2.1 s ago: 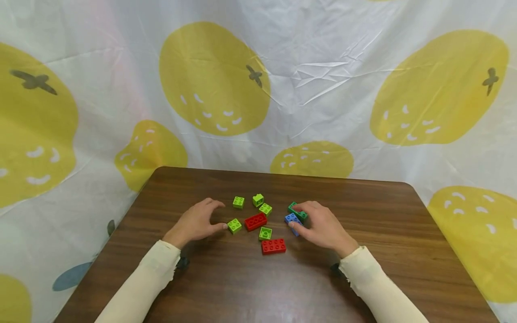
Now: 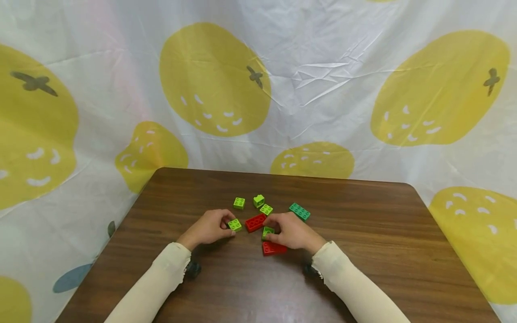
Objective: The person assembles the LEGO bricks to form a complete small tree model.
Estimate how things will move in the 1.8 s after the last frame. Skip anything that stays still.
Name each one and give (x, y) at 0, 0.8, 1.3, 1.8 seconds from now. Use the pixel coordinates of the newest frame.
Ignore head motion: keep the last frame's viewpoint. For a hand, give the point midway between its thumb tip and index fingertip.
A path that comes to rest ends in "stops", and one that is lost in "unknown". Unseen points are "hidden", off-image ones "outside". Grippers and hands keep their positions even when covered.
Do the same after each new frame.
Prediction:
lime green square brick: (234, 225) (242, 225) (255, 234) (269, 249)
lime green square brick: (268, 233) (278, 226) (276, 226) (280, 233)
left hand: (239, 223) (246, 223) (259, 231) (271, 245)
right hand: (267, 228) (279, 221) (279, 224) (281, 231)

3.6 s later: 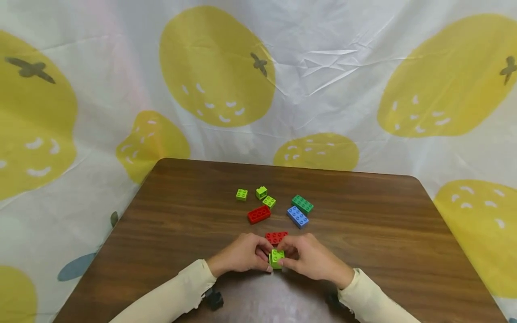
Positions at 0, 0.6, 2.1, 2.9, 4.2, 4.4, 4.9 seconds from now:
lime green square brick: (269, 202) (269, 202) (269, 202) (269, 202) (271, 203) (272, 205) (278, 218)
right hand: (278, 253) (275, 253) (278, 230) (273, 196) (272, 198) (274, 201) (279, 214)

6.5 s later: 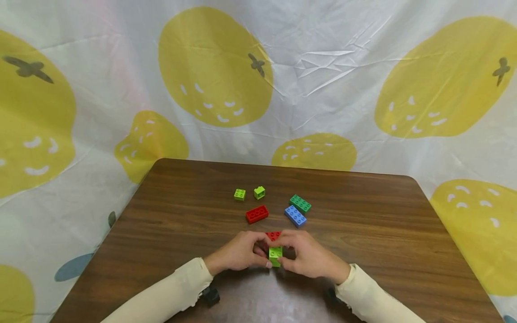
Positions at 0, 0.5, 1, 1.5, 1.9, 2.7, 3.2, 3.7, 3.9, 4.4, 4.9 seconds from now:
red rectangular brick: (275, 236) (275, 236) (275, 236) (275, 236) (275, 236) (278, 234) (281, 232) (288, 235) (290, 241) (290, 249) (291, 249)
right hand: (275, 247) (274, 248) (275, 249) (279, 234) (275, 229) (274, 232) (278, 228) (286, 232) (287, 238) (286, 246) (286, 245)

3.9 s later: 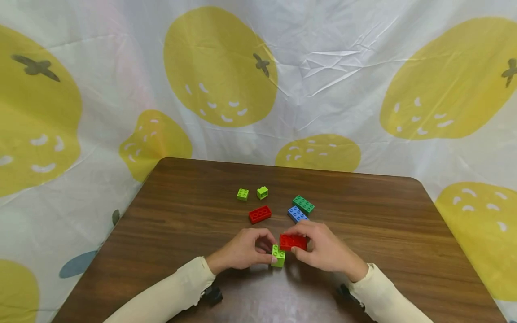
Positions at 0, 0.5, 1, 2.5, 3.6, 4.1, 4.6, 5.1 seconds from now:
left hand: (279, 249) (279, 249) (279, 248) (276, 240) (263, 209) (265, 212) (262, 212) (268, 216)

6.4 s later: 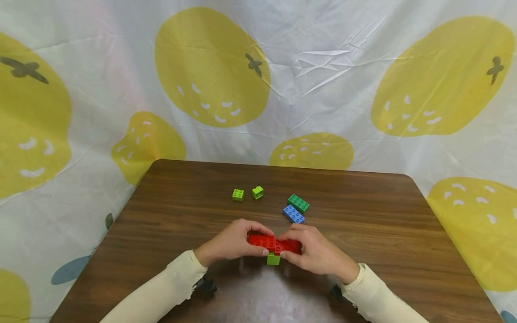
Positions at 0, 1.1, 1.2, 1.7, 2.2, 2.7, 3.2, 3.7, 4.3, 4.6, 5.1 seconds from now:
right hand: (279, 244) (278, 247) (277, 247) (277, 245) (277, 245) (277, 245) (282, 228) (292, 213) stops

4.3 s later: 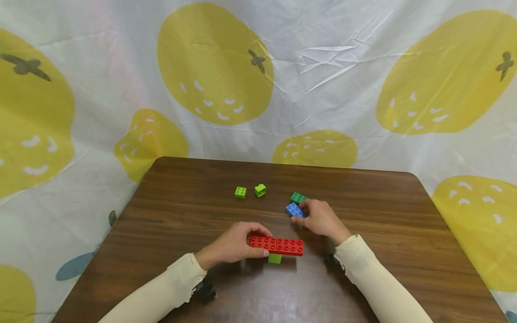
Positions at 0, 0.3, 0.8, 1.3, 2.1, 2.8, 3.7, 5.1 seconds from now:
blue rectangular brick: (296, 212) (296, 213) (297, 214) (295, 214) (288, 238) (284, 240) stops
right hand: (296, 211) (297, 212) (297, 210) (293, 213) (287, 233) (281, 237) stops

